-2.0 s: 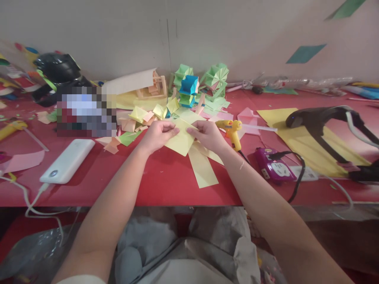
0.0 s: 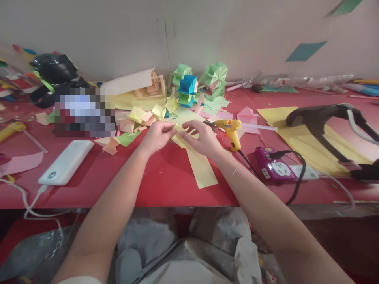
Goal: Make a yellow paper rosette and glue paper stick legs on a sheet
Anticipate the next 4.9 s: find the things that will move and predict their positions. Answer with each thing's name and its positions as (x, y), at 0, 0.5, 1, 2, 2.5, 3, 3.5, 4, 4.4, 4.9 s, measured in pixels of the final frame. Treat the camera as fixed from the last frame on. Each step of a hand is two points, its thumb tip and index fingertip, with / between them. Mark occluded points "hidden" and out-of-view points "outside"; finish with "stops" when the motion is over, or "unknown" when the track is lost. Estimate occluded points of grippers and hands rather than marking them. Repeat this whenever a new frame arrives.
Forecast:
yellow folded paper strip: (182, 135) (183, 137) (183, 137) (182, 135) (179, 137) (176, 134) (178, 128) (176, 127) (178, 131) (180, 138)
left hand: (183, 132)/(183, 129) (183, 128)/(182, 125) (184, 128)/(181, 125) (184, 130)/(180, 130) (181, 126)/(175, 131) (176, 123)/(173, 130) (180, 126)/(178, 114) (183, 134)/(179, 118) (181, 129)/(178, 122) (183, 133)/(178, 125)
right hand: (180, 134)/(180, 130) (180, 129)/(192, 134) (182, 127)/(185, 132) (182, 129)/(189, 138) (180, 131)/(184, 139) (181, 130)/(183, 136) (175, 139)/(176, 126) (181, 129)/(177, 130) (181, 128)/(183, 138) (184, 125)/(182, 127)

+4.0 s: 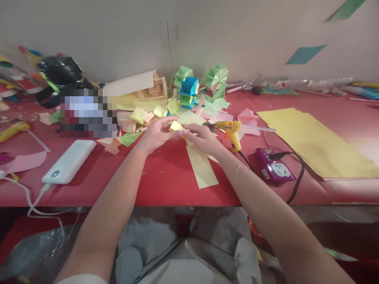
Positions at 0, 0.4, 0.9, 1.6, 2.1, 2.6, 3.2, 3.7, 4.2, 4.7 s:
yellow folded paper strip: (177, 128) (179, 132) (181, 138) (181, 144) (182, 144) (180, 146) (183, 141) (183, 138) stops
left hand: (184, 134)/(180, 119) (182, 130)/(179, 123) (184, 133)/(179, 126) (184, 141)/(183, 132) (183, 136)/(184, 130) (181, 136)/(184, 129) (183, 129)/(184, 128) (182, 125)/(182, 125) (181, 124)/(183, 126) (179, 121)/(181, 128)
right hand: (182, 129)/(178, 130) (183, 129)/(184, 139) (185, 126)/(183, 128) (191, 124)/(192, 126) (192, 125)/(194, 126) (189, 127)/(192, 124) (187, 130)/(185, 130) (187, 132)/(182, 132) (184, 129)/(185, 134) (183, 132)/(184, 136)

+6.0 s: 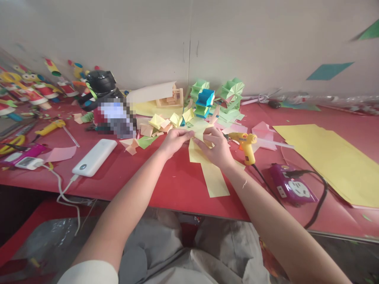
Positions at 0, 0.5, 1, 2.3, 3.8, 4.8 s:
yellow folded paper strip: (198, 148) (197, 135) (196, 135) (199, 132) (201, 138) (198, 137)
left hand: (197, 132)/(196, 138) (190, 125)/(191, 132) (198, 136)/(196, 127) (195, 138)/(192, 135) (198, 139)/(199, 138) (198, 131)/(197, 133)
right hand: (196, 139)/(204, 147) (199, 135)/(203, 138) (198, 140)/(200, 141) (199, 137)/(201, 137) (203, 136)/(199, 136) (201, 137)/(193, 133)

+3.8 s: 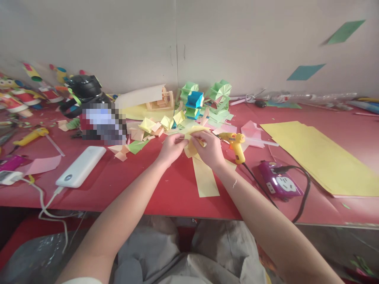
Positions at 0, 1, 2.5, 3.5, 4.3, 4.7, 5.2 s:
yellow folded paper strip: (192, 140) (189, 139) (185, 133) (184, 137) (185, 139) (185, 142) (184, 146)
left hand: (189, 141)/(190, 140) (188, 134)/(188, 136) (179, 128)/(178, 130) (179, 130)/(178, 132) (183, 134)/(180, 131) (184, 135)/(181, 130) (187, 144)/(184, 136)
right hand: (193, 138)/(190, 138) (191, 139)/(183, 136) (188, 139)/(193, 143) (187, 140)/(192, 147) (187, 141)/(194, 147) (186, 143)/(196, 148) (186, 145)/(195, 151)

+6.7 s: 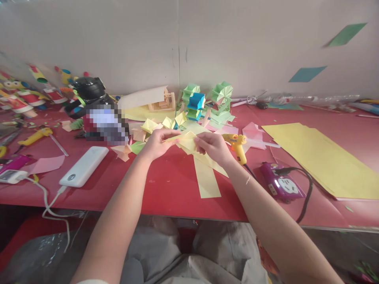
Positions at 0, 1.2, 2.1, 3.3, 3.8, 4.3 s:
yellow folded paper strip: (187, 142) (183, 146) (190, 152) (187, 148) stops
left hand: (182, 139)/(183, 136) (185, 135)/(186, 135) (194, 146)/(191, 137) (190, 141)/(187, 134) (189, 143)/(188, 136) (186, 144)/(189, 138)
right hand: (194, 137)/(195, 143) (196, 139)/(191, 138) (190, 141)/(193, 144) (193, 140)/(196, 133) (191, 143)/(191, 144) (192, 143)/(191, 144)

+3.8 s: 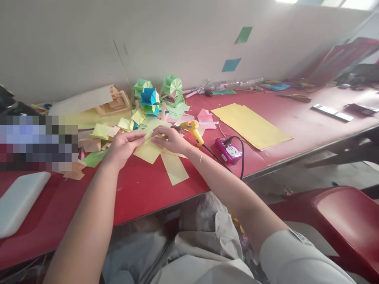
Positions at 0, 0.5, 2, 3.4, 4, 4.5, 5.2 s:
yellow folded paper strip: (149, 147) (150, 147) (149, 144) (150, 142) (151, 141) (148, 140) (148, 139)
right hand: (151, 139)/(152, 140) (151, 139)/(152, 140) (152, 130)/(156, 135) (153, 127)/(158, 136) (148, 133)/(161, 140) (149, 132)/(157, 140) (149, 131)/(156, 139)

